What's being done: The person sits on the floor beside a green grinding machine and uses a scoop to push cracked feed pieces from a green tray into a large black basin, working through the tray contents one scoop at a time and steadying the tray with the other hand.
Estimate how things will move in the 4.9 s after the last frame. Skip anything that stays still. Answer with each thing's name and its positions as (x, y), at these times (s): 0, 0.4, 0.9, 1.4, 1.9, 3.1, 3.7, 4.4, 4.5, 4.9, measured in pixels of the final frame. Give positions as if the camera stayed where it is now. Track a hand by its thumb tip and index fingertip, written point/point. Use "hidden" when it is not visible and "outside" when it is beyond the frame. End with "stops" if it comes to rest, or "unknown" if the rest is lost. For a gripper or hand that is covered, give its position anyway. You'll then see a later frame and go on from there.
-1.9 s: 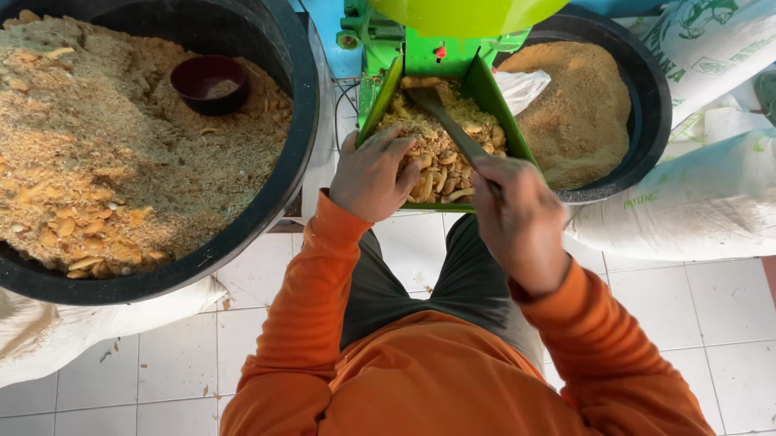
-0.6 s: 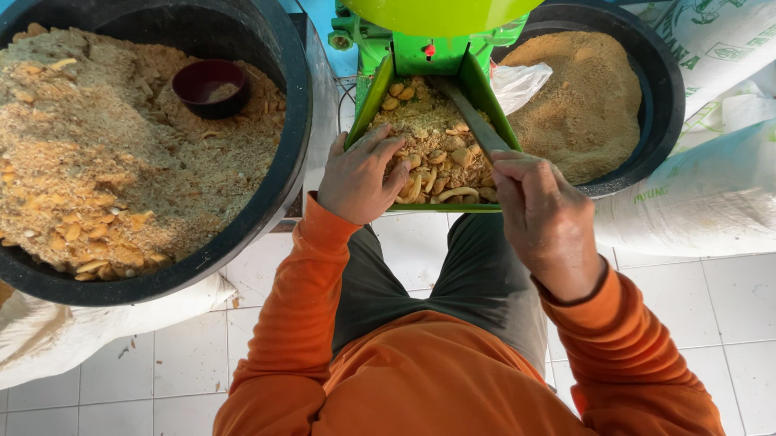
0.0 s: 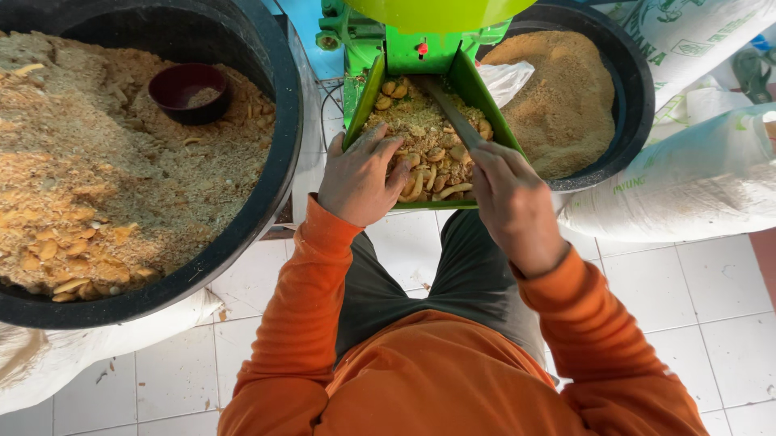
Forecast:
wooden spatula: (458, 121) (477, 144) (427, 141) (450, 132) (432, 136) (497, 119) (481, 136) (492, 132) (484, 149) (621, 132)
left hand: (404, 166)/(396, 141) (403, 168)/(397, 141) (402, 170)/(396, 144) (402, 170)/(395, 145) (403, 171)/(396, 147) (417, 179)/(401, 142) (419, 177)/(401, 143) (392, 141)/(400, 121) (395, 135)/(401, 129) (494, 108)/(510, 93)
right hand: (480, 170)/(480, 155) (532, 190)/(535, 179) (442, 200)/(444, 182) (479, 172)/(479, 161) (455, 178)/(452, 162) (553, 156)/(556, 150) (513, 176)/(514, 159) (562, 210)/(559, 183) (553, 218)/(542, 189) (673, 210)/(689, 205)

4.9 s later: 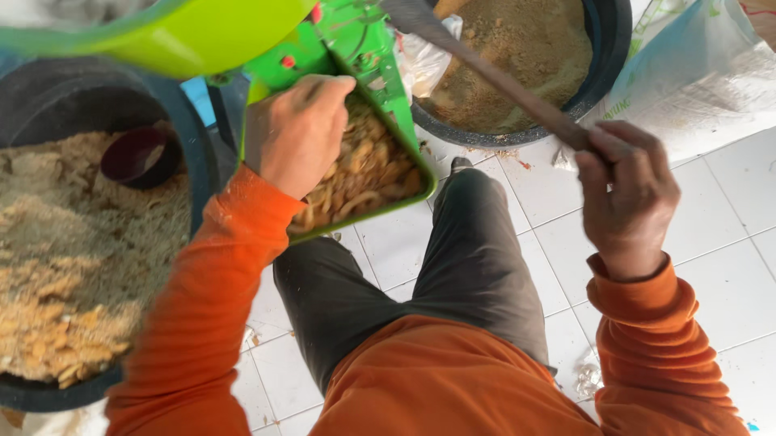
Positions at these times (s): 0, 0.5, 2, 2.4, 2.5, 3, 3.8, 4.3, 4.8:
wooden spatula: (500, 80) (505, 53) hidden (505, 115) (480, 113) (503, 116) (539, 121) (524, 114) (516, 111)
clear plastic bag: (427, 58) (436, 51) (405, 74) (390, 80) (389, 74) (403, 70) (434, 61) stops
left hand: (337, 105)/(346, 84) (442, 28)/(445, 24) (444, 81)/(449, 72) (432, 95)/(432, 90) (433, 74)/(434, 72) unknown
right hand: (586, 152)/(601, 142) (555, 54)/(562, 62) (468, 81)/(461, 85) (538, 111)/(533, 113) (502, 124)/(500, 124) unknown

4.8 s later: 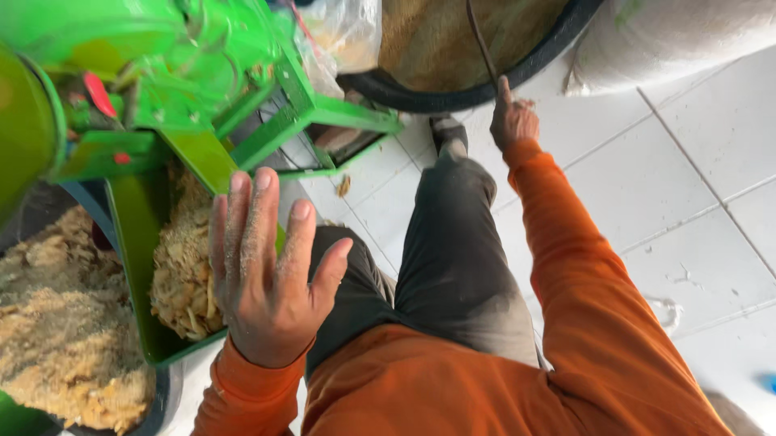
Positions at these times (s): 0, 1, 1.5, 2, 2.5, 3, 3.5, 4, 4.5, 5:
wooden spatula: (478, 39) outside outside (500, 21) (427, 79) (371, 65) (350, 134) (156, 229) (107, 252) (109, 269)
left hand: (343, 241)/(296, 206) outside outside (377, 60)/outside (150, 325)/(101, 309) (107, 332)/(82, 312) (168, 269)/(145, 241) (178, 259)/(193, 237) (190, 219)/(197, 215) (183, 189)/(190, 199)
right hand: (504, 108)/(506, 67) (457, 76)/(471, 45) (427, 48)/(439, 8) (502, 95)/(506, 95) (470, 171)/(466, 165) (395, 214)/(386, 159) (416, 153)/(430, 109) (197, 250)/(189, 237) (155, 278)/(133, 277) (161, 315)/(154, 304)

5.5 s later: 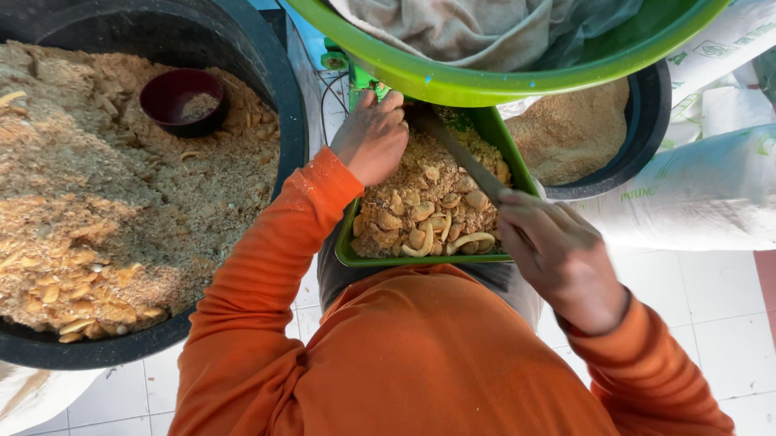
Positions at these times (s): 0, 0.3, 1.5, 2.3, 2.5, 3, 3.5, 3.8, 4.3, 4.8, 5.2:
wooden spatula: (473, 165) (512, 186) (506, 173) (499, 183) (498, 185) (495, 189) (492, 177) (501, 165) (483, 163) (506, 194) (483, 192)
left hand: (394, 142)/(389, 147) (398, 142)/(401, 142) (419, 119)/(420, 122) (396, 172)/(398, 163) (415, 174)/(415, 163) (413, 173)/(417, 155) (417, 216)/(416, 183) (418, 224)/(417, 184) (410, 237)/(411, 205) (437, 236)/(445, 198) (452, 231)/(453, 195)
right hand: (513, 233)/(519, 219) (546, 236)/(554, 228) (539, 242)/(548, 228) (555, 223)/(556, 209) (549, 215)/(547, 201) (511, 236)/(499, 201) (536, 233)/(530, 204) (533, 224)/(530, 198) (507, 209)/(503, 191) (539, 219)/(528, 204) (478, 231)/(491, 188)

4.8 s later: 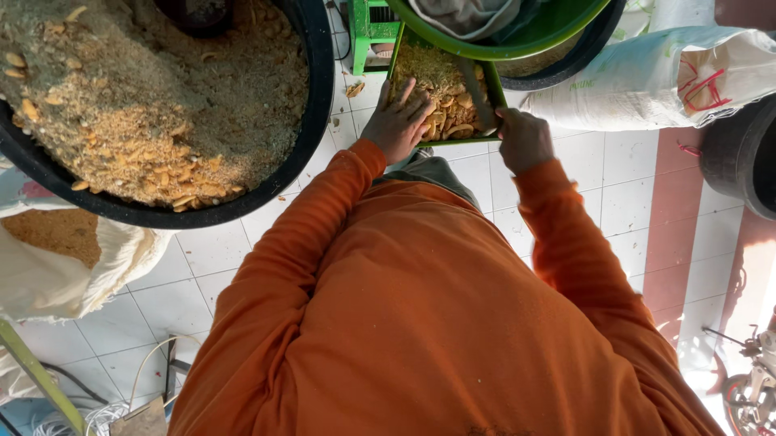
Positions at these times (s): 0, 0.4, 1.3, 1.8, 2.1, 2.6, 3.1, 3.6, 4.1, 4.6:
wooden spatula: (477, 94) (461, 91) (493, 101) (501, 103) (501, 102) (487, 93) (500, 112) (481, 101) (475, 82) (459, 83)
left hand: (427, 126)/(433, 96) (438, 121)/(439, 93) (396, 115)/(399, 97) (424, 69)/(419, 64) (412, 55)/(405, 51) (419, 52)/(401, 40) (423, 40)/(404, 25) (414, 55)/(413, 37) (405, 73)/(405, 57) (405, 107)/(401, 86)
right hand: (496, 112)/(491, 101) (456, 121)/(467, 88) (524, 141)/(514, 120) (517, 137)/(510, 124) (506, 131)/(503, 113) (494, 130)/(489, 106) (511, 161)/(507, 139) (484, 146)/(485, 114) (481, 133)/(484, 98) (464, 129)/(465, 96)

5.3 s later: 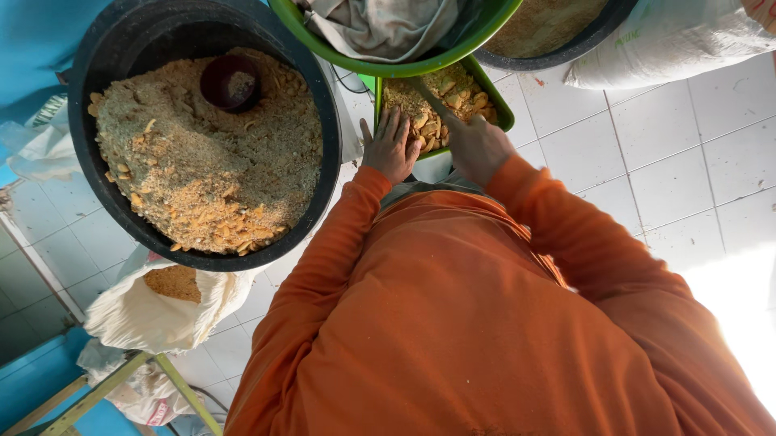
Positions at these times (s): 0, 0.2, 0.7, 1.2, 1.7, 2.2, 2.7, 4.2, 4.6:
wooden spatula: (436, 105) (437, 101) (493, 108) (456, 83) (492, 95) (472, 82) (441, 94) (453, 81) (477, 83)
left hand: (418, 142)/(406, 115) (420, 143)/(407, 115) (445, 129)/(444, 97) (433, 120)/(433, 106) (442, 93)/(430, 71) (431, 145)/(420, 115) (429, 137)/(433, 126) (419, 142)/(407, 119) (445, 134)/(446, 109)
right hand: (460, 134)/(455, 114) (449, 132)/(446, 112) (524, 133)/(515, 120) (468, 107)/(464, 88) (524, 123)/(517, 107) (491, 112)/(487, 91) (464, 117)/(457, 103) (471, 112)/(468, 89) (498, 118)/(495, 104)

